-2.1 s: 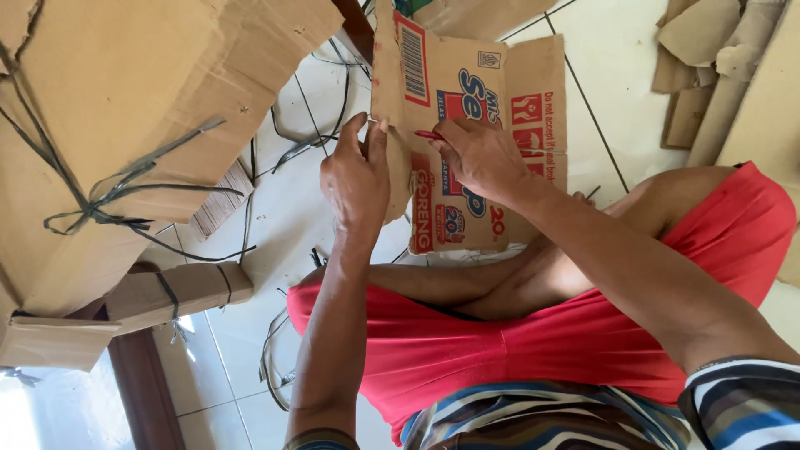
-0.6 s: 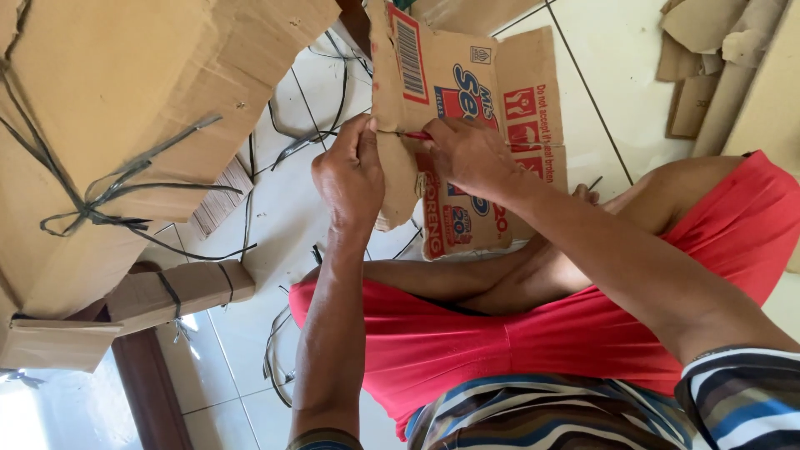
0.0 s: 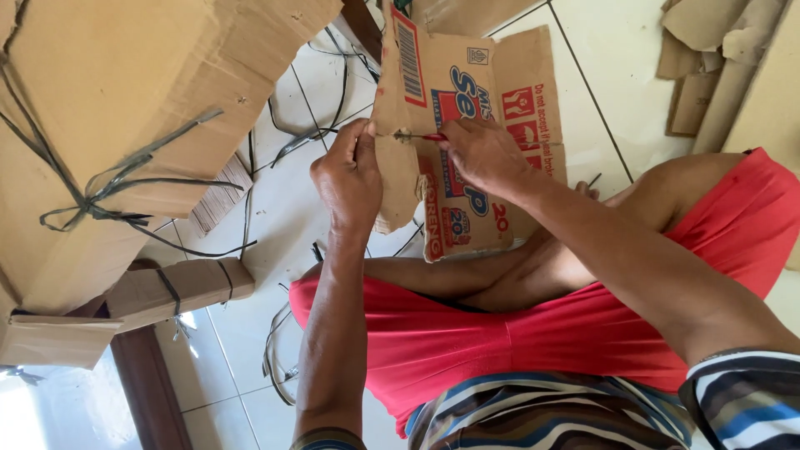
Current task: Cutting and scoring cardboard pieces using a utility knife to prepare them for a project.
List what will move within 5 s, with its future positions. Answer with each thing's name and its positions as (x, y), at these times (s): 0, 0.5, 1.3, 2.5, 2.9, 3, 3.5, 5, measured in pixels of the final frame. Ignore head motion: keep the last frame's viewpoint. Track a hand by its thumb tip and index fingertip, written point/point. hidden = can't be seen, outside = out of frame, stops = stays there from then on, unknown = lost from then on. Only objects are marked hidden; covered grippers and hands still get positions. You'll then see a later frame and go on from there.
cardboard piece printed "GORENG 20": (456, 206) (451, 209) (451, 213) (444, 220) (446, 222) (446, 225) (444, 225) (426, 225)
cardboard piece printed "Mi Sed": (455, 80) (449, 91) (448, 98) (440, 103) (441, 108) (442, 105) (437, 105) (421, 114)
pink utility knife: (434, 138) (434, 145) (434, 153) (426, 161) (428, 166) (417, 164) (417, 165) (437, 172)
left hand: (366, 127)/(374, 125) (371, 137)/(378, 136) (365, 147)/(373, 146) (352, 153)/(361, 153) (353, 157)/(363, 157) (362, 152)/(370, 153) (350, 157)/(359, 156) (319, 173)/(328, 173)
right hand: (439, 144)/(446, 143) (437, 150)/(442, 150) (438, 159)/(443, 155) (431, 166)/(435, 161) (434, 168)/(438, 166) (415, 167)/(420, 166) (418, 169)/(425, 163) (439, 170)/(440, 165)

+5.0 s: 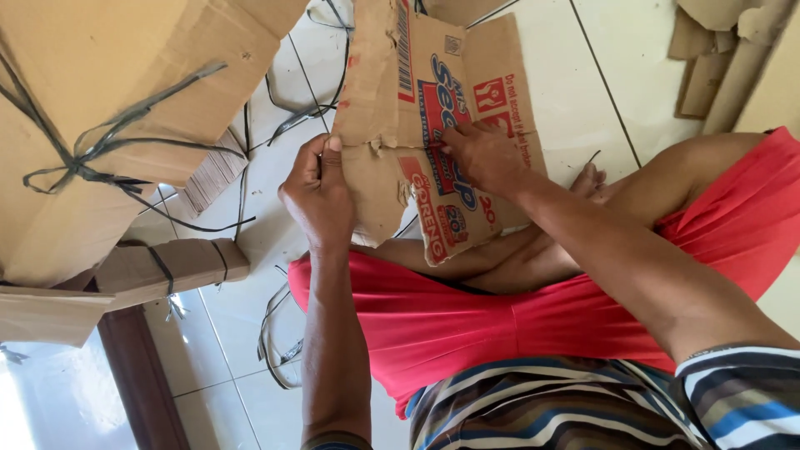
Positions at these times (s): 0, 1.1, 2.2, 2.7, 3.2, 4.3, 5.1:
cardboard piece printed "GORENG 20": (438, 198) (425, 196) (425, 193) (429, 195) (433, 187) (443, 153) (413, 31)
cardboard piece printed "Mi Sed": (435, 80) (421, 82) (465, 73) (465, 73) (498, 54) outside outside
pink utility knife: (444, 149) (452, 148) (532, 88) (623, 52) (618, 76) stops
left hand: (327, 140)/(337, 140) (310, 140)/(318, 137) (329, 163)/(301, 144) (330, 190)/(330, 179) (339, 185)/(341, 178) (382, 175)/(350, 156) (357, 72)/(366, 57)
right hand: (445, 146)/(447, 142) (458, 147)/(459, 143) (540, 95)/(539, 105) (627, 75)/(642, 42) (574, 59)/(571, 62) (516, 95)/(526, 98) (471, 41)/outside

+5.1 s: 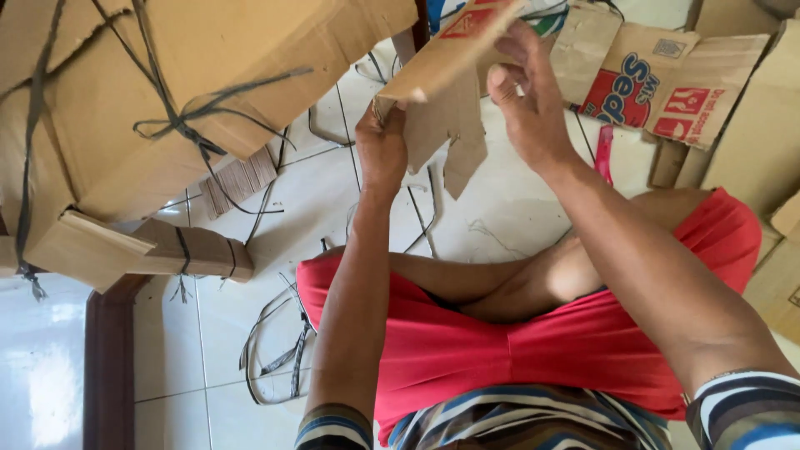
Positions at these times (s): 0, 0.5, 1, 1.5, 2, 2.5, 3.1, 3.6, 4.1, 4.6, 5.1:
cardboard piece printed "GORENG 20": (448, 81) (421, 61) (415, 102) (466, 88) (479, 75) (468, 65) (424, 56) (408, 59) (411, 50) stops
left hand: (400, 103)/(408, 95) (399, 80)/(400, 68) (403, 151)/(397, 134) (398, 140)/(374, 125) (429, 86)/(414, 43) (416, 74)/(404, 62) (380, 46)/(380, 45) (381, 51)/(376, 50) (383, 51)/(381, 58) (375, 62)/(375, 62) (355, 71)/(354, 64)
right hand: (497, 79)/(501, 26) (464, 64)/(498, 2) (490, 113)/(495, 109) (519, 73)/(518, 47) (533, 41)/(535, 38) (513, 33)/(512, 10) (423, 68)/(475, 1) (390, 72)/(425, 14) unknown

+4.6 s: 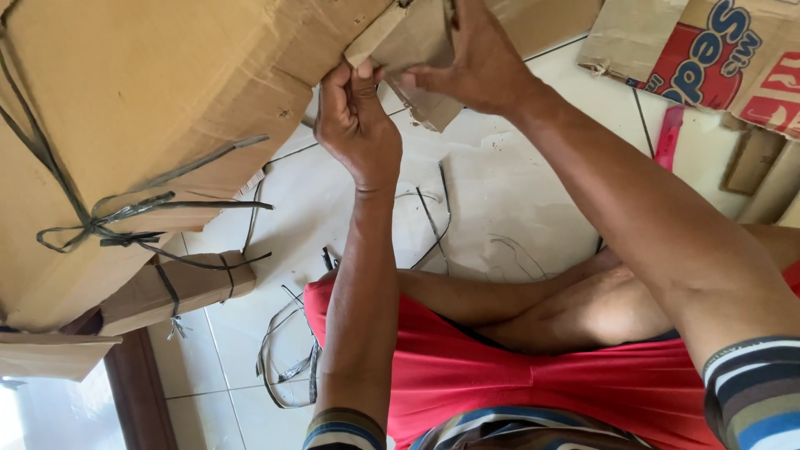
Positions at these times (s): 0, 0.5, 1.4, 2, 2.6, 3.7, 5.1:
cardboard piece printed "GORENG 20": (412, 50) (407, 39) (412, 21) (404, 34) (391, 27) (418, 95) (416, 88)
left hand: (364, 70)/(364, 67) (338, 74)/(336, 63) (440, 22)/(432, 21) (425, 59)/(426, 42) (432, 40)/(419, 38) (458, 115)/(431, 87) (448, 64)/(409, 37)
right hand: (395, 76)/outside (392, 63)/outside (389, 61)/(398, 18) (407, 76)/(426, 23) (405, 84)/(410, 45) (413, 113)/(429, 59) (387, 129)/(408, 30)

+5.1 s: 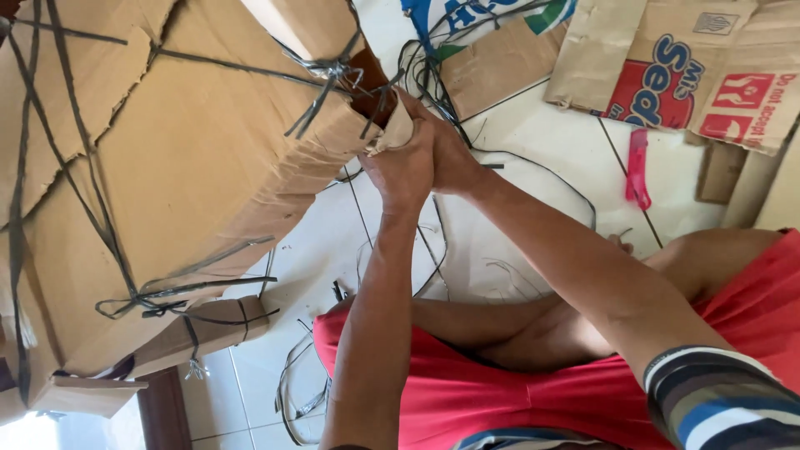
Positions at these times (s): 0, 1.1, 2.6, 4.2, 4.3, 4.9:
cardboard piece printed "GORENG 20": (395, 127) (408, 121) (419, 128) hidden (416, 159) (441, 141)
knotted bundle of black plastic twine: (315, 400) hidden hidden (342, 356) (341, 356) (359, 275)
left hand: (420, 106)/(387, 88) (424, 125)/(415, 114) (432, 120)/(421, 108) (344, 361)/(312, 372) (342, 365)/(321, 368) (366, 294)/(360, 289)
right hand: (372, 163)/(383, 83) (437, 177)/(439, 143) (456, 162)/(463, 107) unknown

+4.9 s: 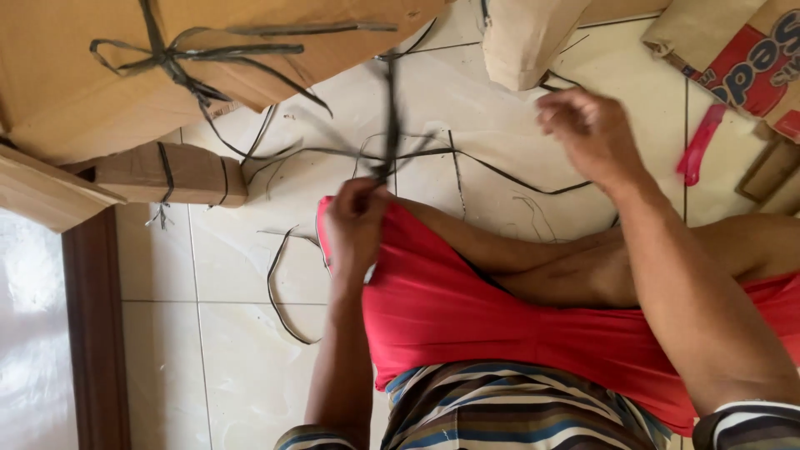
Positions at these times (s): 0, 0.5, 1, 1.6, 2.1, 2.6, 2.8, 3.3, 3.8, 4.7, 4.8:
cardboard piece printed "GORENG 20": (528, 37) (528, 37) (579, 61) (642, 138) stops
knotted bundle of black plastic twine: (385, 169) (492, 149) (491, 153) (479, 160) (469, 171) (271, 211) (296, 192) (311, 220) stops
short black plastic twine strip: hidden (518, 117) (518, 121) (507, 123) (543, 112) (566, 106) (535, 124) (491, 160) (482, 159) (494, 162) (493, 159)
left hand: (382, 193)/(376, 187) (487, 169)/(483, 161) (487, 170)/(481, 166) (482, 171)/(484, 174) (468, 180)/(468, 181) (282, 212)/(266, 214) (312, 200)/(299, 189) (491, 145)/(493, 147) (477, 139)/(471, 155) (482, 153)/(487, 150) (482, 153)/(486, 150)
right hand: (550, 116)/(538, 108) (549, 104)/(546, 93) (594, 93)/(643, 72) (526, 122)/(523, 131) (532, 119)/(533, 130) (571, 104)/(569, 102) (540, 121)/(535, 127) (491, 165)/(492, 175) (490, 165)/(491, 164) (501, 159)/(497, 158) (500, 159)/(498, 159)

